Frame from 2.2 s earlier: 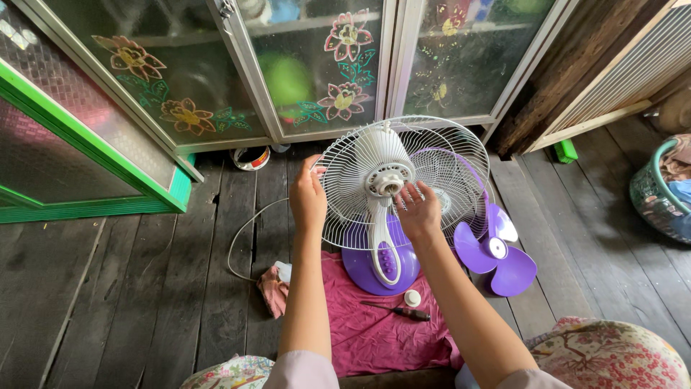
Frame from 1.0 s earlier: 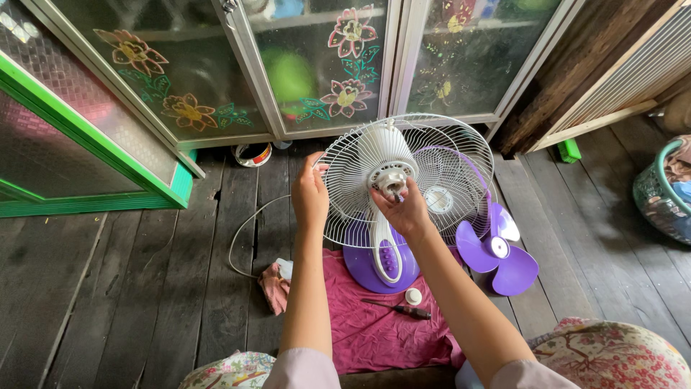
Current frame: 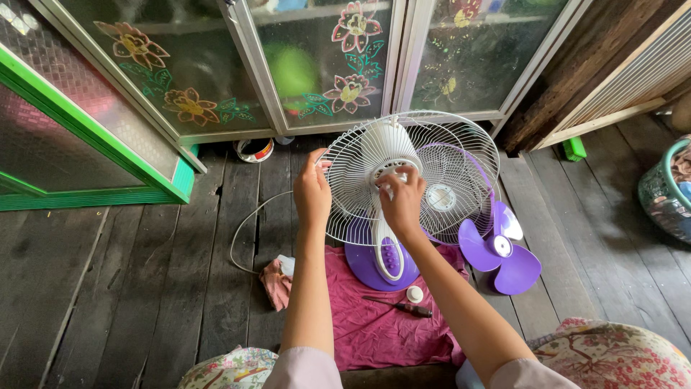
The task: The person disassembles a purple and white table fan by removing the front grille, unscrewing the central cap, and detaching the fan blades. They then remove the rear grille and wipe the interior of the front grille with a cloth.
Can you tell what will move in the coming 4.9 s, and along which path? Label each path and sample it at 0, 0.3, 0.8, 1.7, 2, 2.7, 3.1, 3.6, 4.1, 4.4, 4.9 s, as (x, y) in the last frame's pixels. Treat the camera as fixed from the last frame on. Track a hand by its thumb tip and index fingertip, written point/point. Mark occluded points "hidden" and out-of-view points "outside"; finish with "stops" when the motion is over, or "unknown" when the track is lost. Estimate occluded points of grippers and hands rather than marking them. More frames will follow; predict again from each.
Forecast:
white star-shaped lock nut: (395, 183) (395, 182) (396, 183) (399, 199) (415, 220) (432, 294) (432, 285) (431, 280) (434, 287) stops
left hand: (318, 166)/(324, 150) (318, 165)/(324, 150) (318, 166)/(323, 151) (317, 166)/(323, 150) (316, 164)/(321, 149) (317, 166)/(318, 154) (314, 170)/(313, 160) (313, 170)/(313, 162) (314, 166)/(316, 151) (306, 176)/(307, 165) (305, 182)/(311, 174)
right hand: (383, 191)/(380, 183) (394, 183)/(396, 173) (409, 175)/(393, 179) (408, 201)/(408, 200) (426, 220)/(421, 221) (434, 293)/(434, 289) (435, 282)/(438, 280) (429, 279)/(438, 271) (450, 217)/(456, 195) (467, 201)/(462, 193) (470, 207)/(462, 200)

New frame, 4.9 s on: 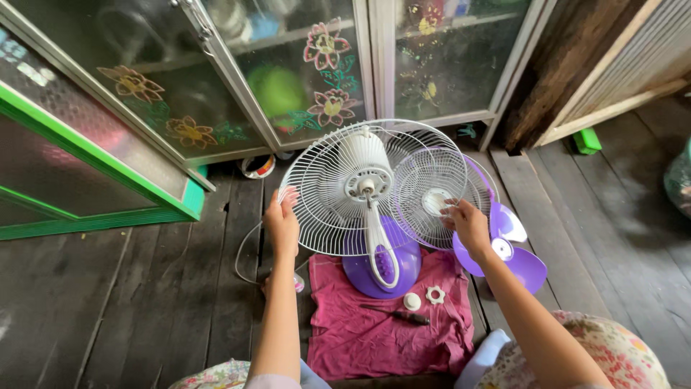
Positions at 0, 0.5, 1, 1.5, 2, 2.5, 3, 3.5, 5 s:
white wire rear fan grille: (368, 184) (368, 203) (358, 247) (365, 282) (382, 295) (382, 294) (376, 287) stops
small salmon-pink rag: (266, 287) (266, 287) (266, 287) (266, 287) (266, 287) (266, 287) (266, 287) (283, 282) (410, 303)
left hand: (286, 197)/(292, 189) (288, 234)/(291, 222) (288, 294)/(285, 281) (298, 314)/(299, 306) (319, 314)/(317, 306) (313, 304)/(316, 301) (297, 304)/(292, 292) (293, 296)/(294, 295) (304, 272)/(276, 270)
right hand: (453, 209)/(446, 203) (456, 210)/(452, 206) (441, 232)/(442, 230) (437, 261)/(443, 264) (453, 275)/(451, 278) (451, 281)/(443, 280) (434, 273)/(436, 274) (437, 277)/(438, 276) (420, 284)/(411, 281)

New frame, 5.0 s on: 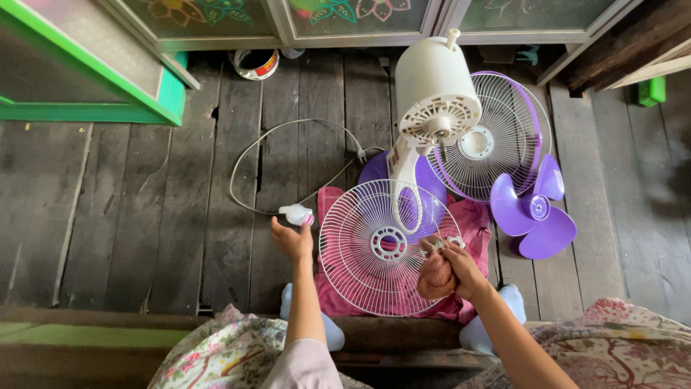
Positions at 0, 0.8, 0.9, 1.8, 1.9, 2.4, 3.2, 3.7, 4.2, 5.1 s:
white wire rear fan grille: (389, 244) (389, 244) (389, 244) (389, 244) (389, 244) (389, 244) (389, 244) (389, 244) (390, 250) (406, 276)
small salmon-pink rag: (435, 276) (433, 282) (429, 283) (442, 295) (441, 292) (391, 246) (420, 271) (423, 268) (429, 272) (472, 275)
white and pink spray bottle: (298, 215) (339, 237) (365, 255) (380, 327) (380, 323) (364, 300) (294, 227) stops
left hand: (306, 218)/(273, 213) (328, 226)/(317, 211) (357, 240)/(347, 223) (397, 290)/(389, 287) (396, 287)/(386, 282) (380, 265)/(375, 260) (286, 216)/(267, 214) (316, 231)/(285, 228) (331, 253)/(329, 246) (320, 334)/(321, 304)
right hand: (444, 249)/(433, 243) (430, 252)/(426, 243) (418, 273)/(416, 251) (432, 269)/(434, 259) (433, 263)/(432, 256) (393, 241)/(393, 221) (429, 266)/(426, 249) (432, 265)/(431, 247) (435, 262)/(432, 241) (443, 278)/(476, 245)

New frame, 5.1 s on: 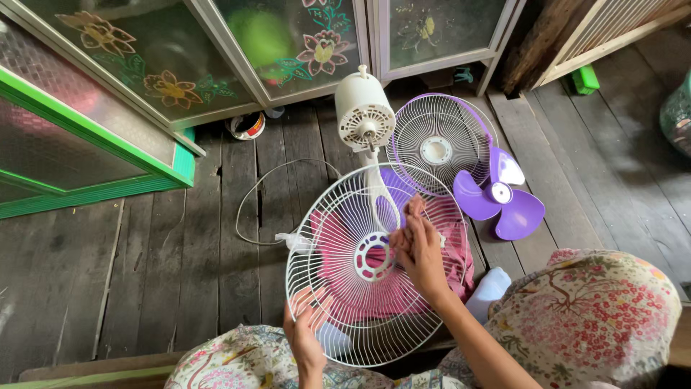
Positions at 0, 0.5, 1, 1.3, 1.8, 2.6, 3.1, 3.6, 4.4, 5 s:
white wire rear fan grille: (375, 257) (375, 214) (392, 211) (376, 221) (378, 213) (376, 211) (393, 217) (399, 212) (387, 210) (375, 202)
small salmon-pink rag: (406, 232) (343, 261) (377, 188) (348, 282) (384, 245) (383, 236) (333, 273) (376, 216) (353, 272) (352, 246)
left hand: (306, 307)/(308, 288) (296, 284)/(298, 261) (306, 297)/(307, 269) (296, 295)/(297, 268) (301, 298)/(300, 272) (297, 295)/(300, 272) (305, 291)/(311, 267) (309, 294)/(310, 269) (298, 293)/(300, 266) (290, 297)/(292, 269)
right hand: (400, 250)/(413, 215) (351, 287)/(341, 270) (371, 228)/(371, 197) (362, 310)/(354, 278) (391, 253)/(390, 220) (402, 225)/(397, 235) (340, 294)/(332, 284) (387, 231)/(376, 218) (364, 281)/(349, 265) (363, 261)/(347, 243)

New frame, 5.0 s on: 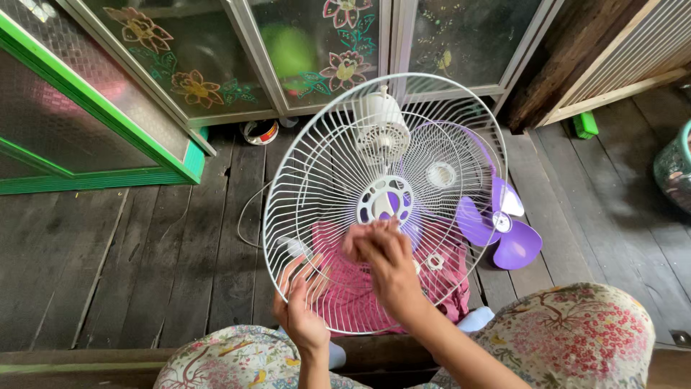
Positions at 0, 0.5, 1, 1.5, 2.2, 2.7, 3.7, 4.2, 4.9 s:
white wire rear fan grille: (385, 204) (389, 206) (394, 208) (399, 213) (385, 210) (413, 221) (406, 225) (399, 217) (387, 210)
small salmon-pink rag: (362, 241) (369, 227) (370, 216) (373, 210) (337, 274) (373, 174) (314, 277) (340, 229) (374, 248)
left hand: (300, 282)/(302, 257) (301, 283)/(302, 256) (303, 283)/(306, 257) (309, 285)/(312, 259) (297, 281)/(300, 255) (317, 281)/(311, 259) (287, 277)/(306, 254) (278, 280)/(298, 252) (266, 279)/(289, 250)
right hand: (371, 256)/(358, 237) (380, 242)/(368, 219) (385, 234)/(373, 210) (387, 220)/(378, 200) (353, 293)/(340, 271) (368, 192)/(383, 162) (319, 298)/(310, 266) (342, 243)/(337, 219) (384, 263)/(376, 238)

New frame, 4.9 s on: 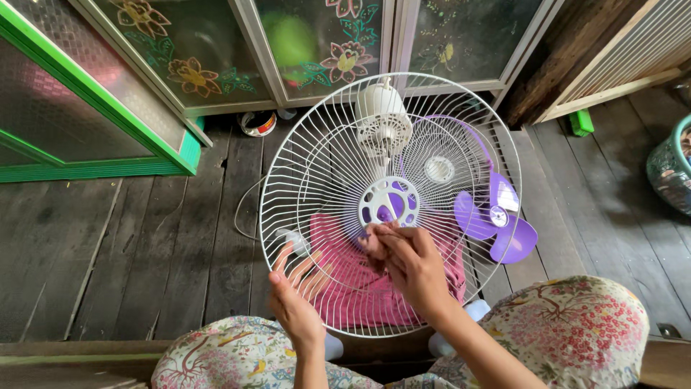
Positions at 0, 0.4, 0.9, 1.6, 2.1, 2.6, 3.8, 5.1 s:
white wire rear fan grille: (389, 206) (399, 219) (385, 210) (382, 206) (391, 208) (375, 207) (382, 210) (401, 203)
small salmon-pink rag: (376, 244) (316, 281) (361, 283) (369, 307) (321, 293) (374, 308) (361, 265) (344, 283)
left hand: (267, 273)/(289, 245) (270, 274)/(296, 246) (266, 274)/(287, 246) (256, 271)/(279, 242) (264, 271)/(289, 242) (248, 272)/(271, 242) (259, 269)/(281, 240) (314, 277)/(322, 243)
right hand: (385, 259)/(378, 233) (329, 298)/(320, 275) (372, 294)/(363, 275) (383, 316)/(363, 300) (334, 309)/(321, 290) (379, 315)/(368, 304) (360, 276)/(355, 267) (349, 305)/(345, 285)

